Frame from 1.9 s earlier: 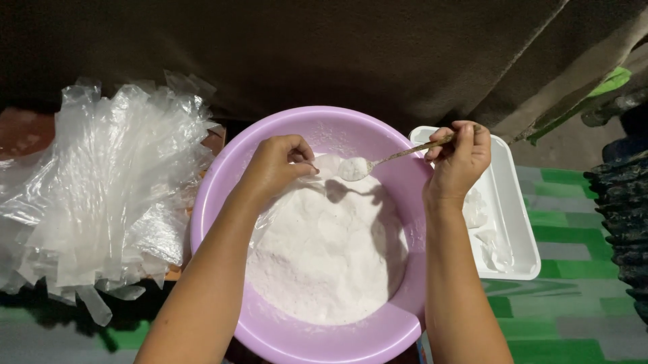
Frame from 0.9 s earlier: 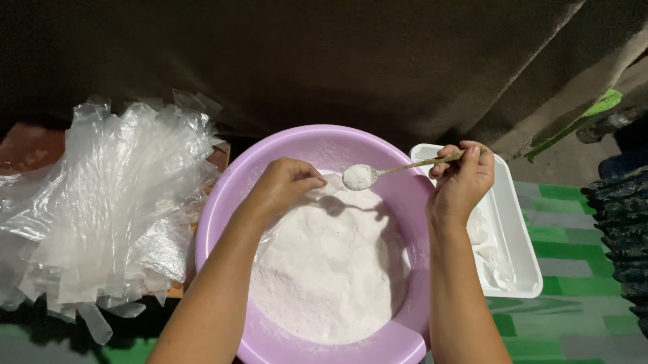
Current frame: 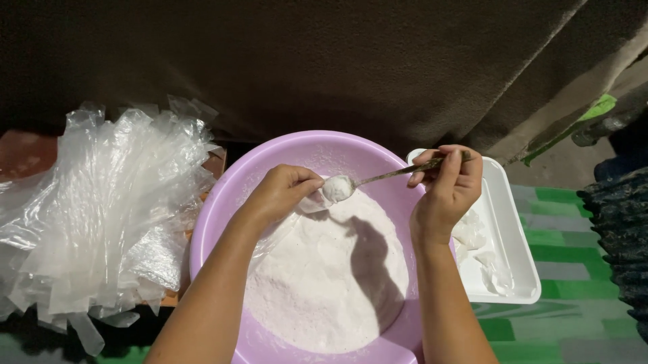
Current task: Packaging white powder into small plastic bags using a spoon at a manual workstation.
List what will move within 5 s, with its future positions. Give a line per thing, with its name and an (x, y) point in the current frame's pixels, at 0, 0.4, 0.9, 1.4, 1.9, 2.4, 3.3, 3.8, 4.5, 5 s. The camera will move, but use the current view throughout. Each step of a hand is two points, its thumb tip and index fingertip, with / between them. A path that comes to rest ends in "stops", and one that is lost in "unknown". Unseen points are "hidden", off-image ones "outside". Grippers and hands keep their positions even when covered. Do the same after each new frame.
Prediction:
gold metal spoon: (393, 174) (380, 186) (367, 197) (358, 190) (363, 194) (387, 177) (395, 162) (386, 167) (376, 198) (368, 209)
left hand: (324, 187)/(330, 191) (322, 183)/(327, 183) (322, 188)/(323, 171) (307, 166)/(308, 160) (310, 173)/(313, 168) (308, 166)/(311, 160) (316, 173)/(319, 171) (314, 174)/(319, 171) (317, 163)/(318, 162) (323, 165)/(323, 164)
right hand: (460, 151)/(446, 149) (419, 174)/(414, 168) (408, 185)/(407, 178) (419, 176)/(409, 166) (399, 150)/(391, 155) (459, 148)/(450, 145) (477, 147)/(467, 145) (465, 149)/(454, 146) (403, 157)/(406, 147) (339, 185)/(340, 184)

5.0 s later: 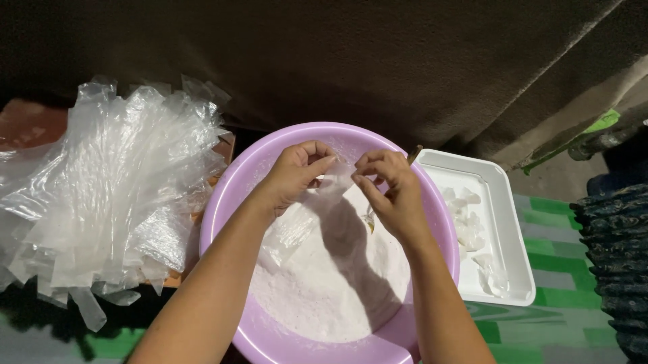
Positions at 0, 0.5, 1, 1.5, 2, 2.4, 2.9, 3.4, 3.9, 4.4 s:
small clear plastic bag: (302, 215) (361, 176) (383, 172) (391, 160) (356, 178) (351, 169) (340, 186) (334, 190) (349, 157) (334, 179)
left hand: (336, 157)/(336, 157) (330, 158)/(327, 151) (313, 188)/(336, 179) (350, 194)/(355, 210) (341, 188)/(340, 194) (325, 170)/(320, 164) (346, 189)/(348, 183) (339, 179)/(346, 171) (333, 173)/(336, 165) (342, 165)/(344, 172)
right hand: (352, 178)/(353, 177) (403, 141)/(408, 142) (420, 145)/(420, 148) (462, 114)/(462, 117) (383, 180)/(366, 164) (374, 176)/(373, 184) (357, 166)/(354, 173) (380, 149)/(385, 150) (340, 180)/(344, 176) (345, 170)/(348, 164)

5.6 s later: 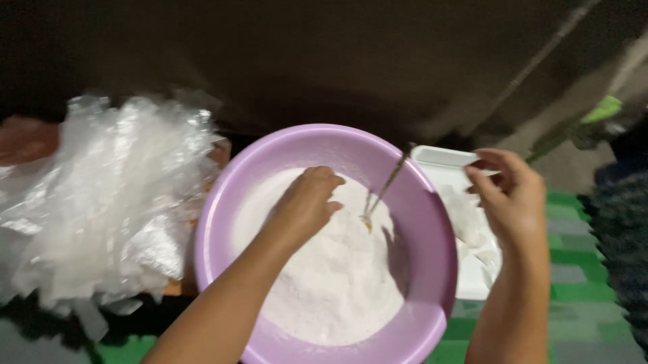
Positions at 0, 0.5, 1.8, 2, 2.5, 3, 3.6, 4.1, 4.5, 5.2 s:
gold metal spoon: (388, 185) (384, 187) (382, 191) (382, 192) (383, 193) (385, 193) (395, 176) (387, 180) (420, 163) (427, 154)
small clear plastic bag: hidden hidden hidden hidden hidden (120, 153) (306, 172) (245, 179) (242, 179) (303, 204)
left hand: (339, 204)/(342, 182) (340, 198)/(342, 175) (133, 197)/(50, 148) (186, 263)/(133, 175) (213, 218)/(167, 161) (151, 147)/(129, 138) (332, 195)/(325, 175) (330, 188)/(332, 170) (332, 190)/(334, 165) (345, 191)/(346, 166)
right hand: (468, 170)/(475, 154) (403, 153)/(408, 150) (407, 156)/(418, 167) (406, 155)/(415, 166) (406, 157)/(412, 158) (408, 157)/(414, 160) (449, 137)/(440, 136) (425, 145)/(423, 140) (489, 145)/(489, 138) (497, 141)/(495, 135)

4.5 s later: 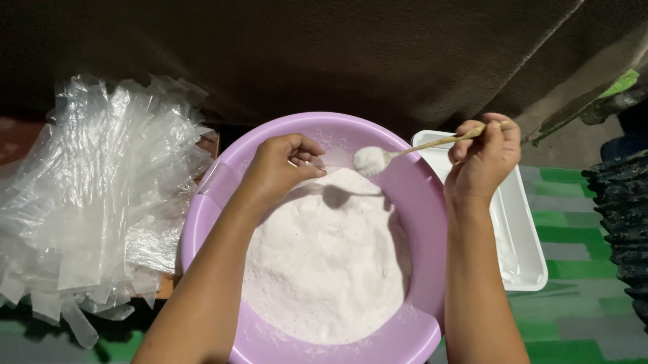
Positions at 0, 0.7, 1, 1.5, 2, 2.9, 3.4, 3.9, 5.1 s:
gold metal spoon: (417, 148) (424, 139) (418, 136) (409, 130) (442, 132) (358, 192) (358, 192) (364, 175) (444, 134)
small clear plastic bag: (225, 174) (293, 198) (292, 197) (298, 194) (303, 193) (316, 186) (334, 175) (317, 185) (313, 185)
left hand: (323, 181)/(324, 153) (336, 181)/(337, 154) (333, 172)/(337, 152) (335, 168)/(333, 145) (335, 160)/(340, 152) (327, 159)/(333, 157) (343, 191)/(353, 169) (338, 179)/(331, 171) (334, 163)/(337, 165)
right hand: (491, 123)/(492, 116) (500, 119)/(499, 114) (497, 111)/(488, 111) (481, 105)/(476, 93) (560, 120)/(547, 106) (347, 169)/(345, 151) (349, 160)/(350, 157) (375, 146)/(391, 130) (527, 88)/(506, 96)

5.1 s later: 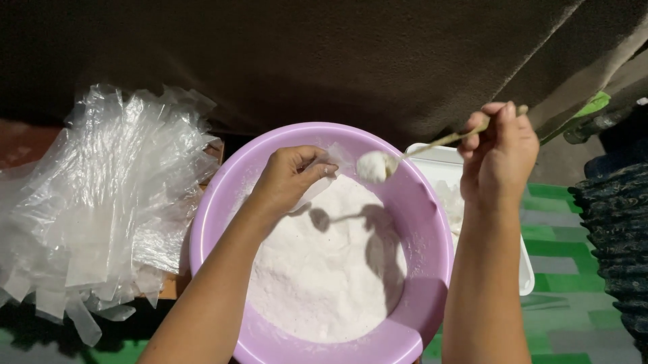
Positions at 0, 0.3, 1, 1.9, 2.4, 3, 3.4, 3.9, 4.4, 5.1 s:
gold metal spoon: (435, 144) (419, 123) (406, 106) (408, 207) (415, 192) (430, 134) (432, 126) (412, 150) (387, 196) (408, 123)
small clear plastic bag: (316, 188) (315, 190) (315, 180) (292, 191) (310, 195) (317, 197) (319, 194) (300, 193) (312, 189) (319, 196)
left hand: (336, 167)/(339, 170) (335, 169)/(341, 169) (336, 164)/(338, 155) (352, 194)/(356, 193) (331, 191)/(329, 183) (336, 188)/(338, 178) (337, 183)/(340, 171) (306, 170)/(307, 157) (318, 177)/(311, 140) (337, 184)/(333, 146)
right hand: (507, 104)/(490, 110) (490, 77)/(473, 86) (461, 57)/(435, 68) (437, 175)/(428, 179) (471, 159)/(464, 158) (512, 92)/(499, 102) (525, 81)/(509, 92) (480, 102)/(471, 109) (421, 157)/(413, 159) (475, 78)/(463, 88)

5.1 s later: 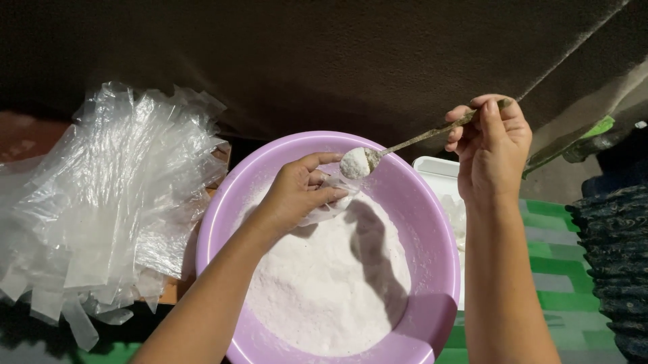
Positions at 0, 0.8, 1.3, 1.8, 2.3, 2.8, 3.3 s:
gold metal spoon: (420, 138) (390, 168) (407, 215) (371, 251) stops
small clear plastic bag: (327, 205) (328, 204) (327, 203) (327, 203) (365, 193) (369, 222) (396, 218)
left hand: (346, 194)/(343, 155) (340, 189)/(343, 154) (337, 192)/(336, 151) (338, 193)/(337, 150) (335, 179)/(334, 157) (351, 188)/(357, 185) (406, 203)/(402, 200)
right hand: (489, 97)/(477, 106) (444, 148)/(432, 151) (434, 173)/(427, 165) (349, 188)/(352, 189) (390, 173)/(390, 166) (424, 200)/(425, 190) (446, 208)/(454, 204)

